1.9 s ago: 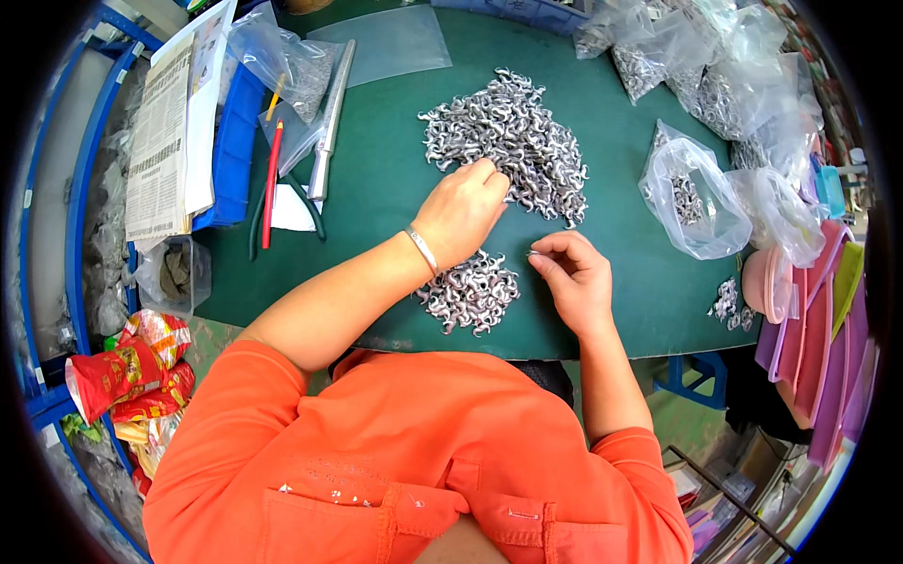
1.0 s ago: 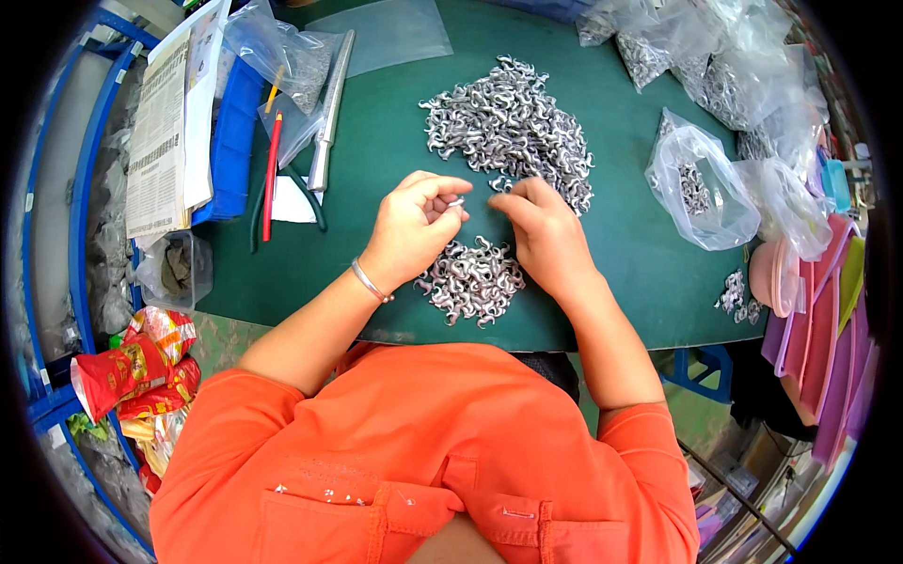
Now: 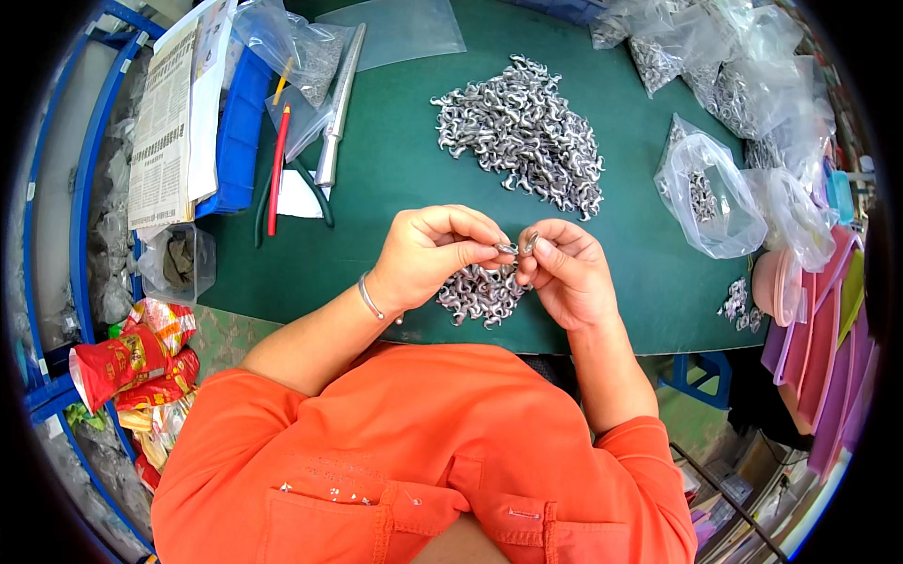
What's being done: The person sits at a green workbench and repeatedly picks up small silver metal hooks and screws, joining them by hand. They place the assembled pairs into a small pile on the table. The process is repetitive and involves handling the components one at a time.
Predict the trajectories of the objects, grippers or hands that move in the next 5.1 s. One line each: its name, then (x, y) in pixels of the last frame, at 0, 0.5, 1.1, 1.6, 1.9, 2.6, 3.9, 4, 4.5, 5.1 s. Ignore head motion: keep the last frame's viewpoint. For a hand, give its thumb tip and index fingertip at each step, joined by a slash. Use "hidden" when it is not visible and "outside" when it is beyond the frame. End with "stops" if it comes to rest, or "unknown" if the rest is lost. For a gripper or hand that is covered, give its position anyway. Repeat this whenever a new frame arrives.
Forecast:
small silver metal hook: (505, 250) (507, 255) (504, 254) (486, 261) hidden hidden hidden hidden hidden hidden
small silver metal hook: (529, 245) (529, 248) (529, 251) (504, 261) hidden hidden hidden hidden hidden hidden
small silver metal hook: hidden hidden hidden hidden hidden hidden (542, 225) (539, 231) (537, 254) hidden
left hand: (487, 247)/(492, 240) (482, 248)/(495, 242) (483, 248)/(488, 243) (473, 260)/(482, 257) (491, 209)/(507, 197) (475, 208)/(479, 201) (490, 237)/(495, 204) (487, 238)/(494, 207) (489, 262)/(500, 243) (509, 212)/(518, 201)

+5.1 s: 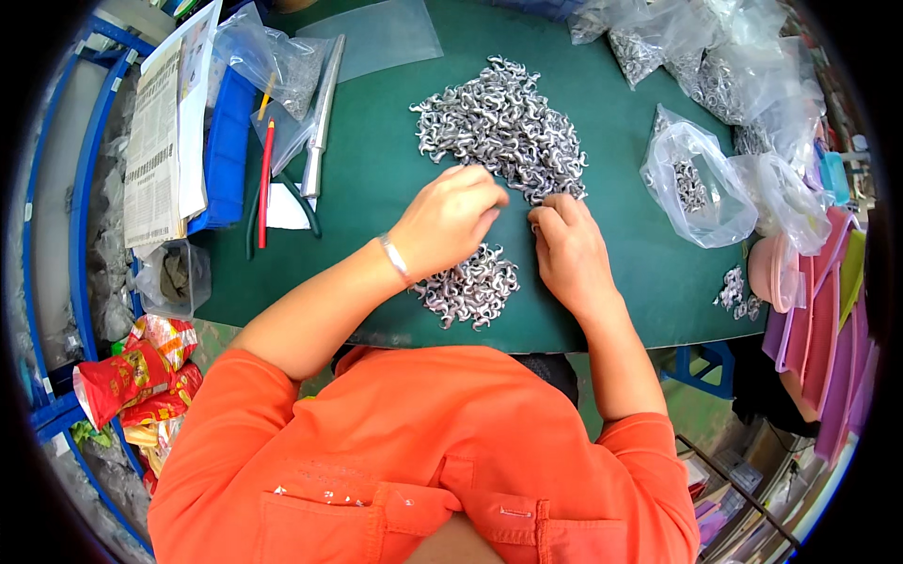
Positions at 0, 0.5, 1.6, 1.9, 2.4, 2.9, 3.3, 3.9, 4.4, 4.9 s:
small silver metal hook: hidden (549, 225) (549, 225) (547, 230) (548, 250) (544, 257) (507, 274) hidden hidden hidden
small silver metal hook: hidden hidden hidden hidden hidden (506, 202) (478, 195) (495, 205) (487, 198) (483, 191)
small silver metal hook: hidden hidden hidden hidden hidden hidden hidden (553, 222) (535, 244) hidden
left hand: (492, 213)/(500, 201) (506, 210)/(506, 203) (458, 267)/(470, 257) (473, 243)/(478, 234) (524, 214)/(525, 201) (503, 214)/(507, 195) (485, 201)/(489, 193) (494, 214)/(497, 201) (478, 200)/(483, 191) (474, 194)/(474, 184)
right hand: (545, 229)/(535, 215) (541, 249)/(543, 235) (519, 258)/(517, 250) (550, 237)/(550, 224) (552, 253)/(552, 245) (553, 257)/(551, 244) (517, 275)/(512, 267) (557, 229)/(557, 212) (547, 243)/(541, 232) (526, 252)/(523, 247)

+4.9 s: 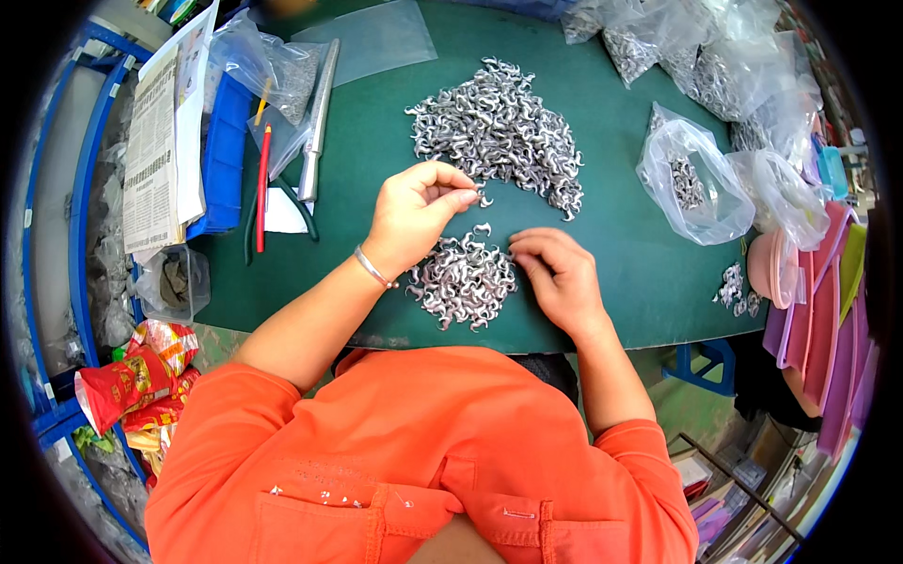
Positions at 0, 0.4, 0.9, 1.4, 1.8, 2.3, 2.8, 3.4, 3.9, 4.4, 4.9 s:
small silver metal hook: (480, 192) (476, 216) hidden hidden hidden hidden hidden hidden hidden hidden hidden
small silver metal hook: hidden hidden (522, 222) (526, 232) (532, 233) (498, 273) hidden hidden hidden hidden hidden
small silver metal hook: hidden hidden hidden hidden (484, 211) (483, 223) (468, 226) (483, 245) (476, 248) hidden hidden
small silver metal hook: hidden hidden hidden hidden hidden hidden (477, 193) (506, 244) (479, 272) hidden hidden
handful of silver metal hooks: (461, 281) (461, 281) (461, 281) (461, 281) (461, 281) (461, 281) (461, 281) (461, 281) (461, 281) (461, 281) (443, 249)
left hand: (471, 195)/(470, 185) (464, 221)/(464, 192) (458, 249)/(468, 236) (484, 212)/(487, 199) (475, 207)/(484, 202) (480, 234)/(486, 215) (459, 231)/(461, 185) (466, 246)/(468, 239) (467, 252)/(463, 238) (456, 277)/(463, 257) (463, 274)/(433, 201)
right hand: (524, 252)/(521, 247) (493, 229)/(489, 226) (524, 231)/(521, 212) (533, 234)/(530, 223) (546, 233)/(537, 225) (508, 274)/(502, 269) (483, 204)/(488, 195) (519, 240)/(511, 233) (496, 275)/(485, 270) (500, 281)/(505, 244) (440, 284)/(426, 250)

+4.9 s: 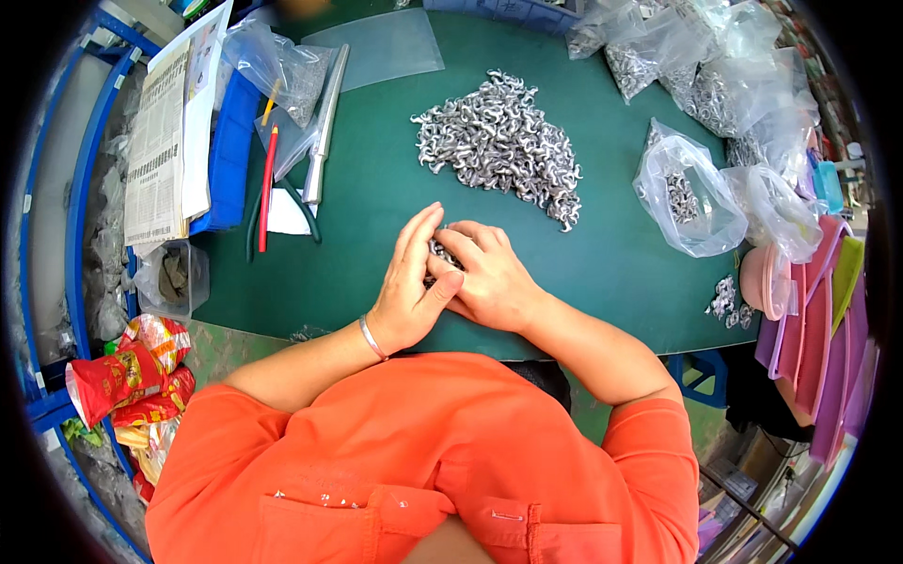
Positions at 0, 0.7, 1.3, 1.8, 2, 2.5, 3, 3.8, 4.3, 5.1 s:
handful of silver metal hooks: (446, 255) (572, 231) hidden hidden hidden hidden hidden hidden hidden hidden
handful of silver metal hooks: hidden (440, 261) (440, 261) (460, 275) (424, 254) (565, 230) hidden hidden hidden hidden
left hand: (463, 281)/(436, 209) (466, 292)/(446, 215) (446, 322)/(428, 220) (453, 283)/(440, 241) (390, 242)/(375, 219) (390, 248)/(381, 224) (480, 291)/(491, 272) (525, 167)/(530, 129) (470, 239)/(500, 219) (498, 275)/(501, 252)
right hand: (439, 290)/(427, 257) (545, 214)/(544, 200) (703, 188)/(700, 174) (451, 321)/(443, 229) (417, 280)/(419, 265) (545, 197)/(539, 203) (546, 273)/(549, 237) (643, 185)/(657, 215) (506, 263)/(512, 222) (550, 260)/(555, 252)

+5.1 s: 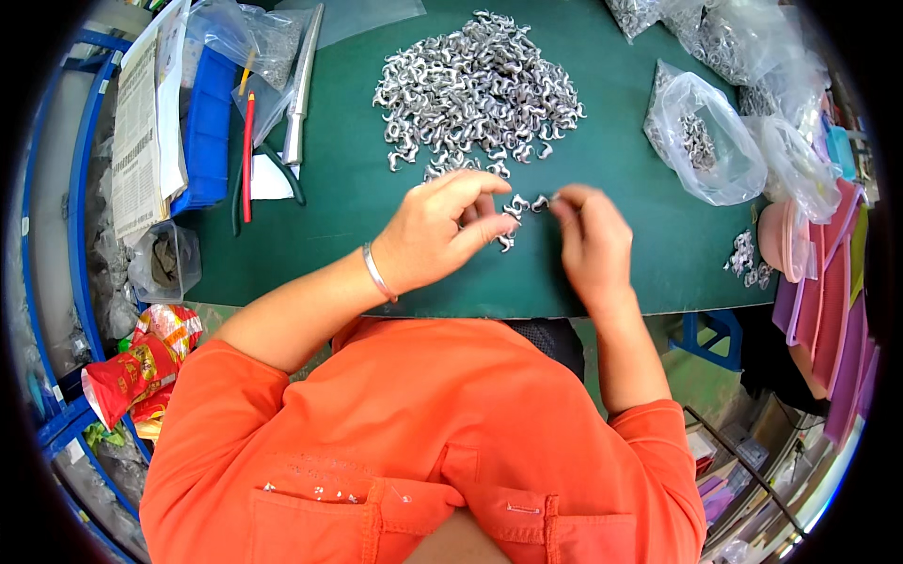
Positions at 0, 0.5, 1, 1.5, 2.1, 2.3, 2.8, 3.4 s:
small silver metal hook: hidden (476, 249) (485, 261) (490, 274) (466, 279) (466, 279) (466, 279) hidden
small silver metal hook: hidden hidden (510, 246) (506, 260) (480, 279) (480, 279) (480, 279) hidden
small silver metal hook: hidden hidden (468, 221) (468, 221) (467, 225) (469, 225) (483, 259) (483, 267)
small silver metal hook: hidden hidden hidden hidden (502, 237) (503, 242) (506, 262) (498, 273)
left hand: (498, 224)/(500, 199) (474, 255)/(481, 213) (483, 265)/(487, 250) (485, 280)/(483, 269) (475, 239)/(467, 220) (470, 236)/(467, 221) (476, 261)/(474, 235) (472, 272)/(474, 264)
right hand: (555, 206)/(560, 197) (547, 203)/(548, 188) (522, 246)/(528, 242) (518, 265)/(516, 252) (513, 253)/(513, 241) (512, 248)/(517, 241) (508, 269)/(511, 258) (503, 281)/(508, 275)

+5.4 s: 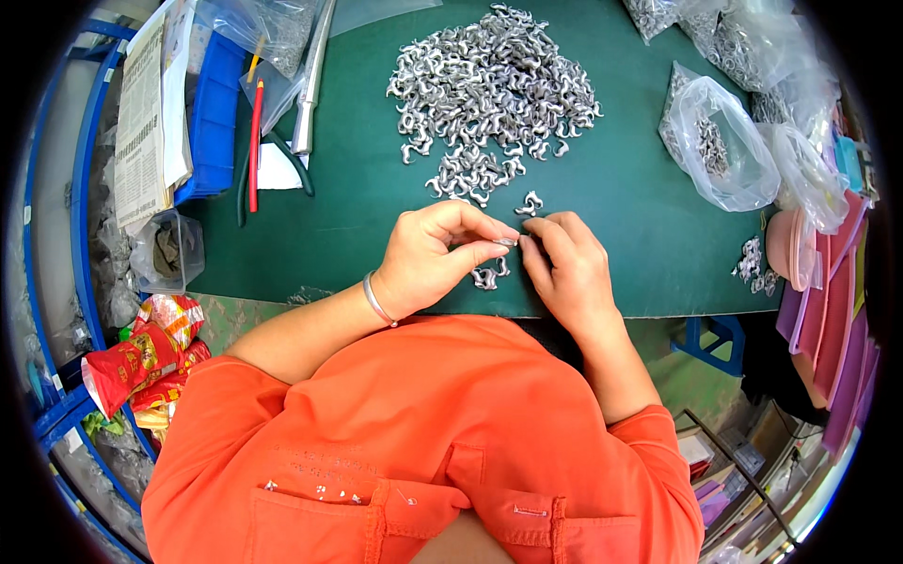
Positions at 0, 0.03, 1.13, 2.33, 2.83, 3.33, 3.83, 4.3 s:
small silver metal hook: hidden hidden (483, 202) (489, 237) (499, 243) (496, 251) hidden hidden
small silver metal hook: hidden hidden hidden (528, 189) (519, 235) (511, 247) hidden hidden
small silver metal hook: hidden hidden hidden hidden hidden hidden (495, 191) (509, 218)
left hand: (496, 248)/(495, 235) (497, 249)/(494, 237) (476, 220)/(483, 203) (478, 237)/(480, 217) (482, 244)/(487, 228) (482, 252)/(486, 227) (458, 214)/(463, 198) (452, 222)/(457, 207)
right hand: (529, 241)/(532, 229) (532, 241)/(533, 229) (531, 223)/(532, 209) (536, 213)/(531, 197) (528, 241)/(530, 230) (522, 254)/(523, 248) (504, 200)/(510, 186) (510, 224)/(515, 214)

